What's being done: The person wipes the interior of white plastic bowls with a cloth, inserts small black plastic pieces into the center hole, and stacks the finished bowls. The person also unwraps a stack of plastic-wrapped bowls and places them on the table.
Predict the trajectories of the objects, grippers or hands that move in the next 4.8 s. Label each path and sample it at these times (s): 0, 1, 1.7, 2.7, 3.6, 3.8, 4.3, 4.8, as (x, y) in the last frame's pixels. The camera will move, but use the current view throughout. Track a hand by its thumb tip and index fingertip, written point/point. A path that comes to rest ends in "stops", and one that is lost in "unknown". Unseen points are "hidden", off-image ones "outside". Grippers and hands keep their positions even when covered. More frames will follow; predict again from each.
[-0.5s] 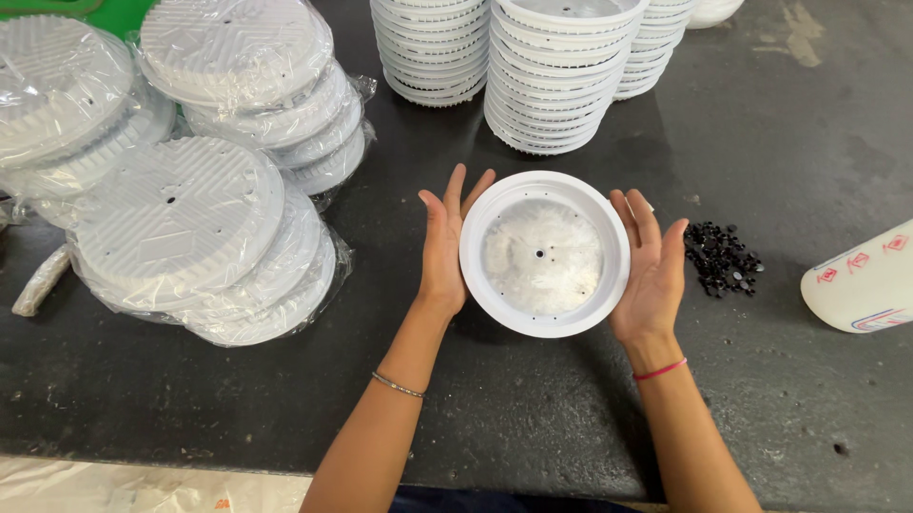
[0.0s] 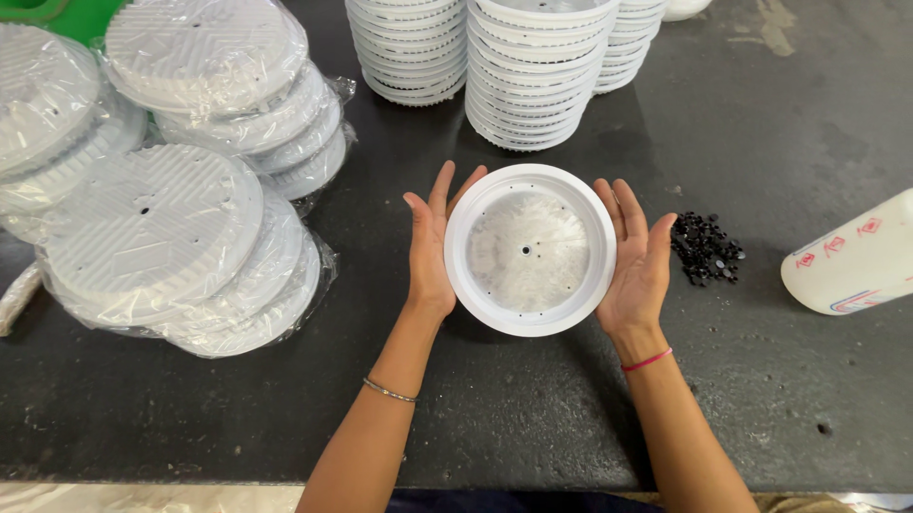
white plastic bowl: (529, 249) (530, 252) (527, 254) (486, 198) outside outside outside outside
left hand: (404, 198)/(452, 164) (412, 196)/(457, 166) (419, 195)/(460, 178) (379, 190)/(429, 171) (370, 190)/(409, 173) stops
right hand: (675, 218)/(615, 184) (672, 217)/(610, 185) (670, 217)/(608, 185) (587, 212)/(563, 213) outside outside outside (592, 35)/(581, 35)

